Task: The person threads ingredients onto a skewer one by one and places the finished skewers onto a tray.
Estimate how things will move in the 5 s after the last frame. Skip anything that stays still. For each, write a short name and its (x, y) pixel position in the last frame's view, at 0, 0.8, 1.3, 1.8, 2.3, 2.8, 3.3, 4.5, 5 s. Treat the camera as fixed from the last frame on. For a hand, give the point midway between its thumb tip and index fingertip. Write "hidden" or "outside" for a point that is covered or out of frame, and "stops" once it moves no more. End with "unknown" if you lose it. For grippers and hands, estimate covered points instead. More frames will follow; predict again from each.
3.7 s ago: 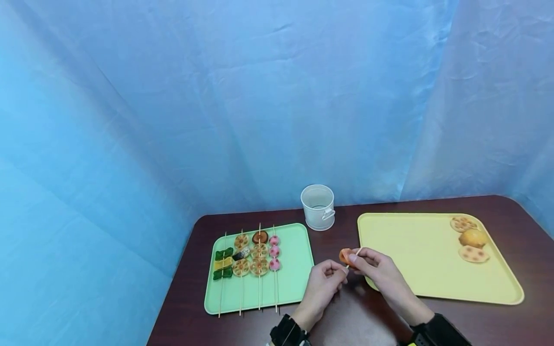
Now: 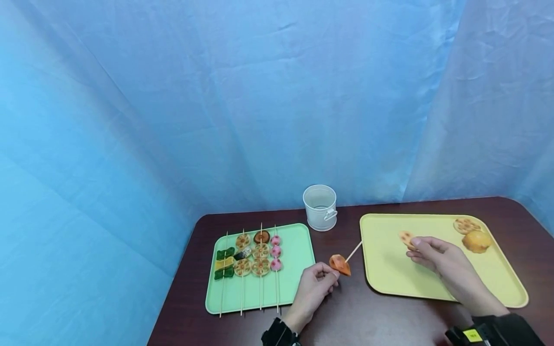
wooden skewer: (343, 266) (353, 273) (353, 273) (352, 273) (352, 271) (351, 269) (348, 267) (343, 264) (338, 262)
orange-brown chicken wing: (340, 265) (348, 274) (348, 275) (348, 275) (348, 272) (347, 270) (344, 268) (340, 266) (334, 266)
oval pale lotus root slice: (409, 240) (395, 229) (396, 229) (396, 229) (385, 234) (366, 243) (354, 251) (347, 255) (341, 254)
left hand: (340, 275) (347, 284) (347, 285) (347, 285) (348, 283) (348, 281) (346, 278) (341, 277) (336, 276)
right hand: (410, 240) (399, 229) (399, 229) (399, 230) (390, 233) (374, 240) (362, 247) (378, 242) (456, 221)

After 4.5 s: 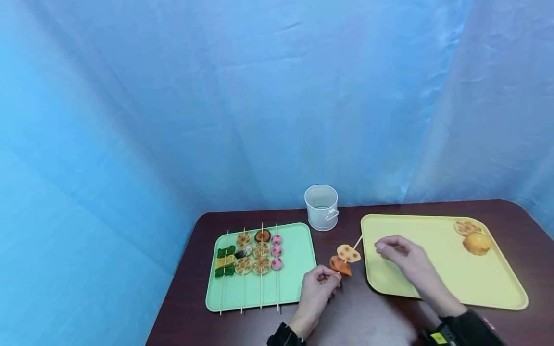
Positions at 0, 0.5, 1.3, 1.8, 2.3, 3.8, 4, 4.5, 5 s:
orange-brown chicken wing: (340, 265) (335, 265) (335, 266) (337, 266) (336, 267) (343, 273) stops
oval pale lotus root slice: (348, 254) (343, 253) (343, 253) (345, 253) (344, 254) (353, 261) stops
round golden scalloped food piece: (477, 244) (477, 244) (472, 243) (475, 243) (474, 246) (399, 235) (394, 231) (390, 228) (387, 227)
right hand: (379, 242) (457, 223) (477, 235) (474, 237) (475, 241) (400, 225) (396, 221) (393, 218) (388, 218)

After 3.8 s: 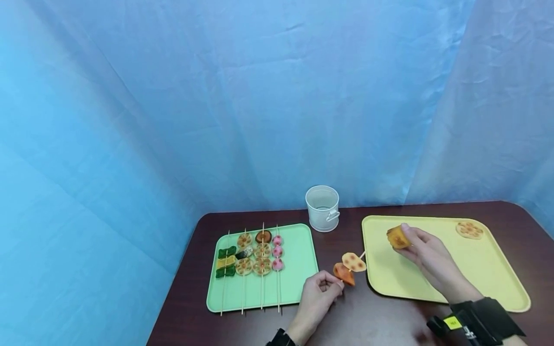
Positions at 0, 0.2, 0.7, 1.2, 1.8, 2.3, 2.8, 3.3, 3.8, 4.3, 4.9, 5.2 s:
wooden skewer: (348, 269) (352, 272) (351, 273) (350, 272) (348, 269) (348, 269) (348, 269) (347, 269) (340, 266) stops
orange-brown chicken wing: (344, 274) (346, 277) (345, 277) (344, 277) (342, 275) (342, 275) (342, 275) (341, 276) (336, 273) stops
oval pale lotus root slice: (353, 262) (356, 265) (355, 266) (354, 266) (353, 263) (351, 263) (352, 264) (351, 264) (343, 261) stops
round golden scalloped food piece: (399, 236) (394, 232) (391, 230) (387, 229) (378, 234) (367, 242) (363, 251) (362, 252) (353, 248) stops
left hand: (345, 285) (346, 286) (346, 287) (345, 287) (343, 284) (341, 284) (342, 283) (340, 284) (335, 282) stops
right hand: (401, 226) (396, 223) (394, 220) (389, 220) (382, 222) (371, 233) (364, 240) (378, 236) (428, 223) (461, 218) (469, 227) (470, 229)

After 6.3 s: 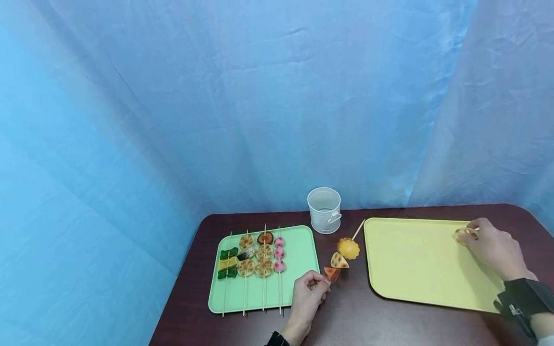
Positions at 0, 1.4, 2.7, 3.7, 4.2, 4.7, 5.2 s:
wooden skewer: (336, 267) (350, 273) (355, 275) (351, 273) (350, 273) (317, 268) (294, 265)
orange-brown chicken wing: (332, 274) (344, 280) (351, 282) (348, 279) (347, 281) (314, 276) (294, 273)
oval pale lotus root slice: (338, 261) (353, 269) (358, 268) (355, 266) (352, 266) (317, 262) (294, 259)
round golden scalloped food piece: (348, 249) (364, 256) (370, 257) (366, 256) (362, 255) (323, 248) (296, 247)
round lotus root slice: (465, 235) (405, 229) (382, 240) (379, 239) (372, 236) (329, 229) (296, 232)
left hand: (332, 282) (341, 288) (347, 289) (344, 287) (343, 289) (314, 286) (296, 284)
right hand: (471, 231) (410, 224) (388, 234) (382, 236) (374, 232) (377, 230) (381, 233)

